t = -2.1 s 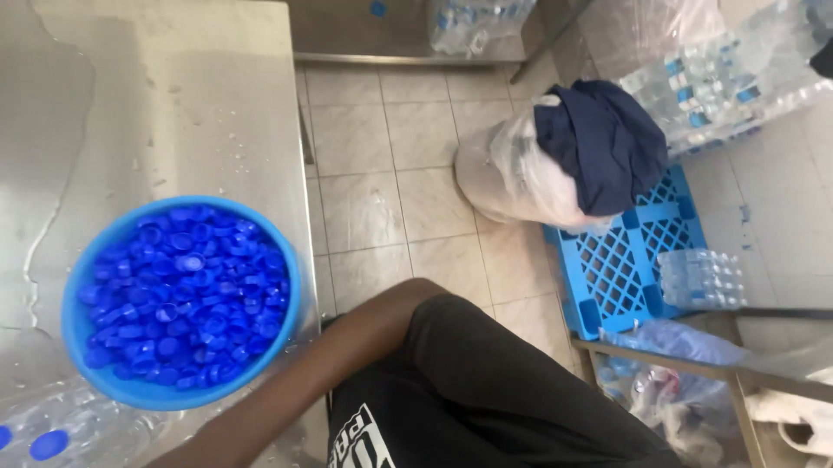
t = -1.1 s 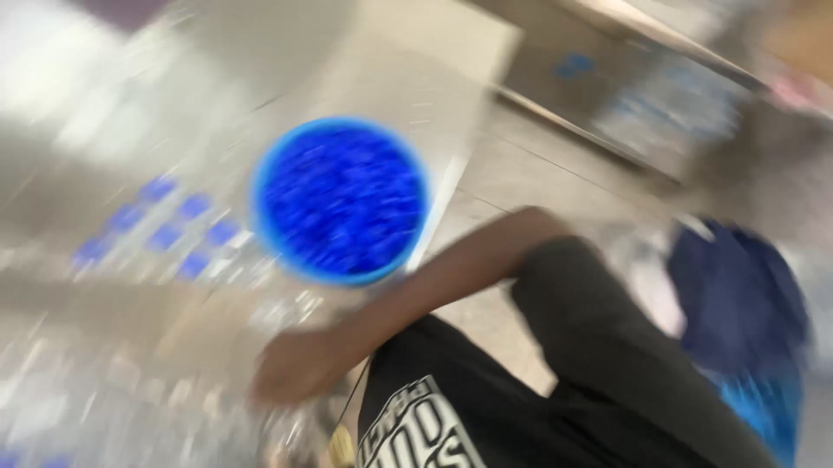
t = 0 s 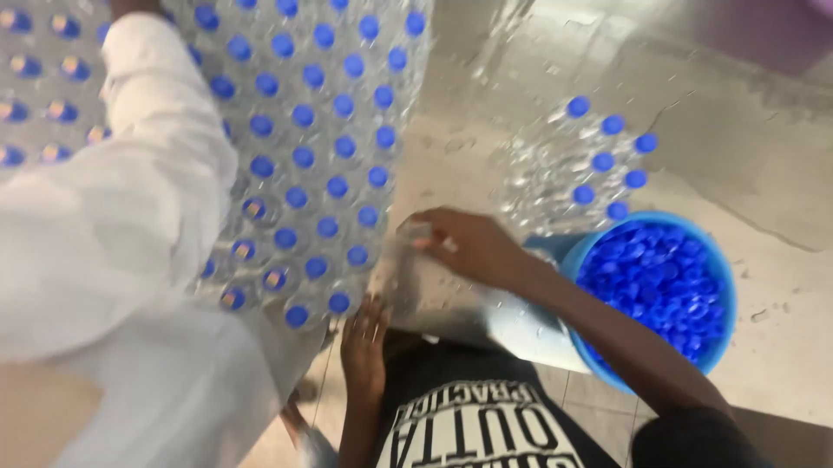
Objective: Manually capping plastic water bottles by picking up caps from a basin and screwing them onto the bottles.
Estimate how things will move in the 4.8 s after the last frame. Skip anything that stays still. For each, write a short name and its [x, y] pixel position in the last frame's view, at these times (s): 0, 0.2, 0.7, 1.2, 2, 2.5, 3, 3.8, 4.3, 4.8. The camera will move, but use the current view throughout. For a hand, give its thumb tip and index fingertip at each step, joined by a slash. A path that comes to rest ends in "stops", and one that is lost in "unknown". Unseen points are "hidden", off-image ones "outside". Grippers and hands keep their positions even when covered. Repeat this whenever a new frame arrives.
clear water bottle with blue cap: hidden outside outside [493, 223] [502, 280] [521, 278] [480, 177] outside stops
clear water bottle with blue cap: [557, 126] [557, 126] [557, 126] [557, 126] [557, 126] [557, 126] [557, 126] [557, 126] [551, 135] [520, 202]
left hand: [358, 323]/[359, 310] [392, 314]/[396, 301] [451, 289]/[445, 276] [507, 256]/[467, 184] [505, 326]/[504, 248] [496, 313]/[527, 287] [492, 219]/[455, 159] [486, 260]/[459, 208] [485, 278]/[470, 226] [513, 271]/[474, 202]
right hand: [426, 238]/[412, 211] [527, 77]/[532, 48] [514, 9]/outside [499, 258]/[500, 185] [555, 287]/[541, 250] [527, 248]/[547, 257] [414, 151]/[408, 148] outside [564, 136]/[568, 116] [521, 200]/[525, 175]

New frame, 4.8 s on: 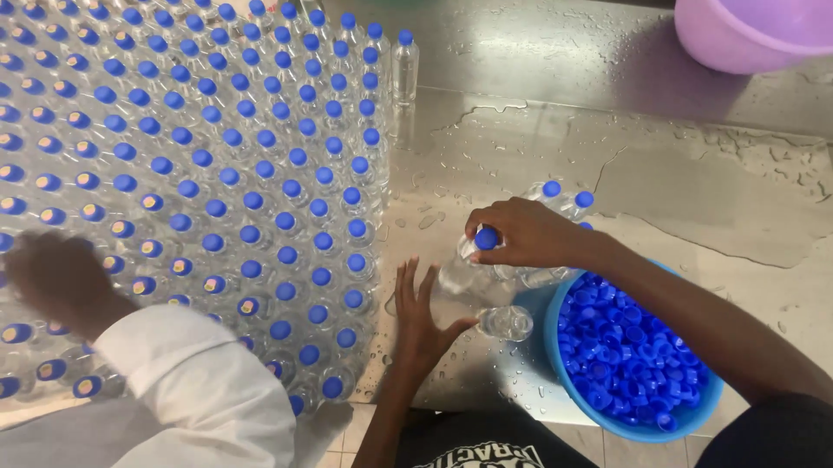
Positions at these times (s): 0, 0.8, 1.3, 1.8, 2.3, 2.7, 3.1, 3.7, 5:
clear water bottle with blue cap: [469, 260] [456, 291] [480, 313] [481, 348] [477, 402] [476, 307] [443, 174] [399, 97] [399, 97]
clear water bottle with blue cap: [536, 202] [536, 202] [536, 202] [536, 202] [536, 202] [536, 202] [536, 202] [536, 202] [450, 311]
left hand: [479, 323]/[434, 266] [479, 316]/[448, 285] [487, 351]/[466, 296] [488, 388]/[490, 337] [464, 420]/[503, 421] [470, 344]/[457, 290] [472, 294]/[427, 234] [480, 353]/[447, 298] [478, 336]/[449, 296]
right hand: [469, 258]/[471, 237] [479, 257]/[465, 244] [503, 269]/[533, 289] [522, 320]/[528, 318] [522, 383]/[530, 354] [485, 273]/[501, 295] [436, 157]/[441, 147] [430, 89]/[435, 74] [477, 287]/[464, 265]

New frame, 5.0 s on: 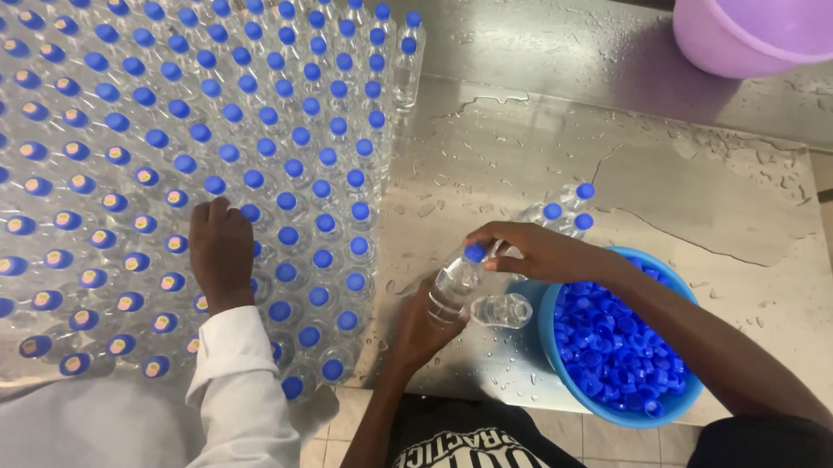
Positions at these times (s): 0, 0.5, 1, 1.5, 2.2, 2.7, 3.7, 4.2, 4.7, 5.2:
clear water bottle with blue cap: [454, 286] [479, 300] [465, 313] [450, 289] [466, 400] [481, 297] [404, 91] stops
clear water bottle with blue cap: [531, 221] [531, 221] [531, 221] [531, 221] [531, 221] [531, 221] [531, 221] [507, 214] [448, 253] [436, 267]
left hand: [479, 312]/[450, 273] [471, 334]/[464, 278] [479, 351]/[463, 298] [477, 319]/[454, 287] [438, 437]/[491, 419] [461, 336]/[446, 284] [468, 340]/[436, 287] [470, 330]/[451, 283] [475, 281]/[436, 247] [467, 286]/[431, 268]
right hand: [483, 261]/[470, 241] [501, 267]/[535, 283] [513, 294]/[492, 261] [488, 249]/[466, 235] [512, 391]/[509, 354] [478, 246]/[512, 279] [470, 136]/[479, 129] [508, 205]/[514, 195] [471, 230]/[465, 191] [474, 237]/[467, 218]

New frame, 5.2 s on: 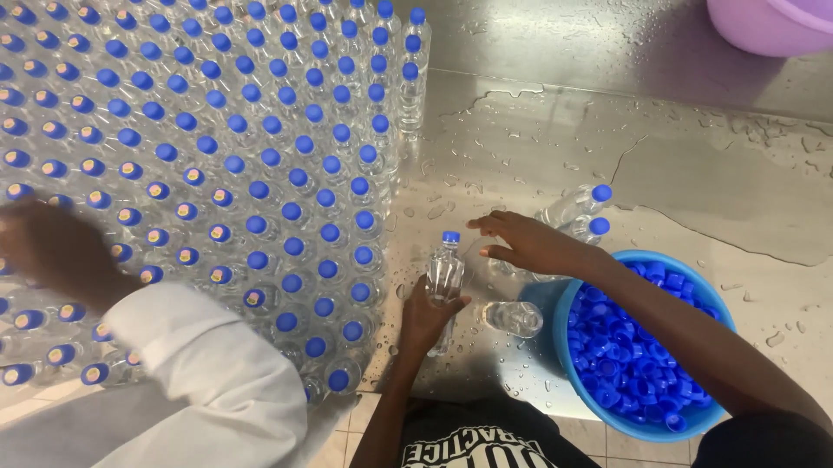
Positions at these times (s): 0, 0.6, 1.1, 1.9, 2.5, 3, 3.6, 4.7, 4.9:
clear water bottle with blue cap: [444, 277] [470, 333] [483, 334] [479, 377] [462, 268] [416, 138] [403, 133] stops
clear water bottle with blue cap: [575, 207] [575, 207] [575, 207] [575, 207] [575, 207] [572, 208] [568, 209] [460, 277] [460, 277]
left hand: [476, 297]/[440, 276] [477, 375]/[482, 324] [476, 373]/[476, 316] [485, 421]/[506, 354] [451, 285]/[451, 243] [461, 312]/[424, 261] [453, 334]/[427, 284] [480, 313]/[447, 280] [485, 312]/[447, 283]
right hand: [481, 249]/[475, 228] [506, 313]/[505, 294] [524, 319]/[522, 305] [525, 362]/[534, 331] [486, 218]/[510, 244] [401, 122]/[411, 111] [579, 189]/[602, 180] [477, 239]/[466, 227] [478, 235]/[465, 227]

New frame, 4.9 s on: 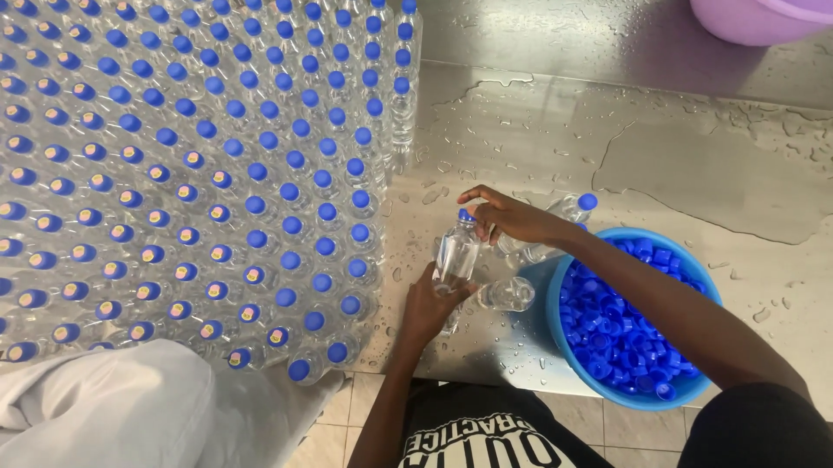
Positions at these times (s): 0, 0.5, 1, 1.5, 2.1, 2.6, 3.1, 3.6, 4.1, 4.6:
clear water bottle with blue cap: [456, 255] [459, 265] [464, 292] [483, 289] [427, 209] [392, 151] stops
clear water bottle with blue cap: [516, 234] [516, 234] [516, 234] [516, 234] [516, 234] [516, 234] [516, 234] [488, 245] [434, 263] [449, 268]
left hand: [481, 286]/[444, 263] [486, 308]/[454, 263] [476, 341]/[470, 294] [511, 350]/[491, 307] [453, 255]/[409, 212] [463, 304]/[431, 253] [474, 315]/[450, 263] [480, 298]/[449, 258] [457, 289]/[426, 271] [474, 303]/[443, 270]
right hand: [473, 212]/[460, 207] [481, 228]/[477, 224] [496, 270]/[495, 243] [505, 229]/[528, 246] [420, 194]/[428, 181] [393, 154]/[398, 124] [548, 235]/[554, 208] [493, 238]/[502, 224] [465, 222]/[464, 207] [468, 235]/[455, 228]

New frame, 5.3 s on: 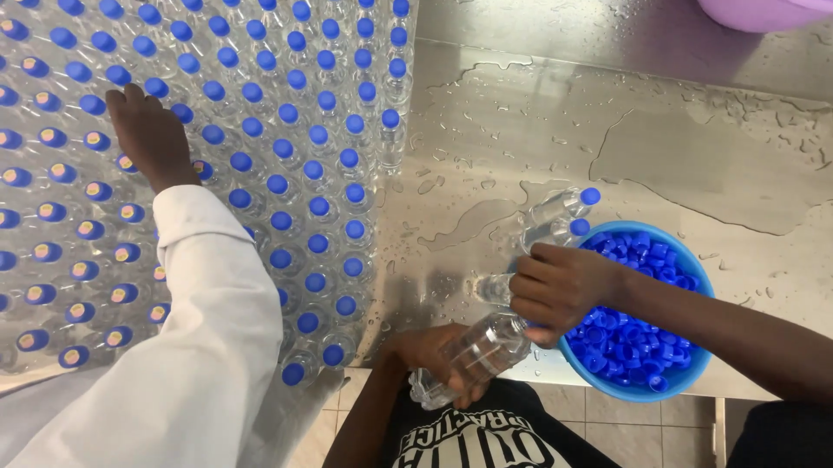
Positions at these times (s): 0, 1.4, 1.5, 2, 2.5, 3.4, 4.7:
clear water bottle with blue cap: [476, 354] [388, 175] stops
clear water bottle with blue cap: [553, 235] [553, 235] [553, 235] [498, 245] [466, 278] [456, 263] [469, 339]
left hand: [460, 386]/[481, 382] [468, 310]/[441, 260] [469, 308]/[443, 259] [478, 292]/[459, 257] [478, 305]/[461, 250] [474, 304]/[450, 266] [438, 387]/[478, 381]
right hand: [518, 331]/[525, 300] [571, 201]/[587, 188] [579, 215]/[594, 198] [508, 240]/[516, 223] [508, 261]/[500, 237] [530, 236]/[547, 227] [516, 302]/[535, 295]

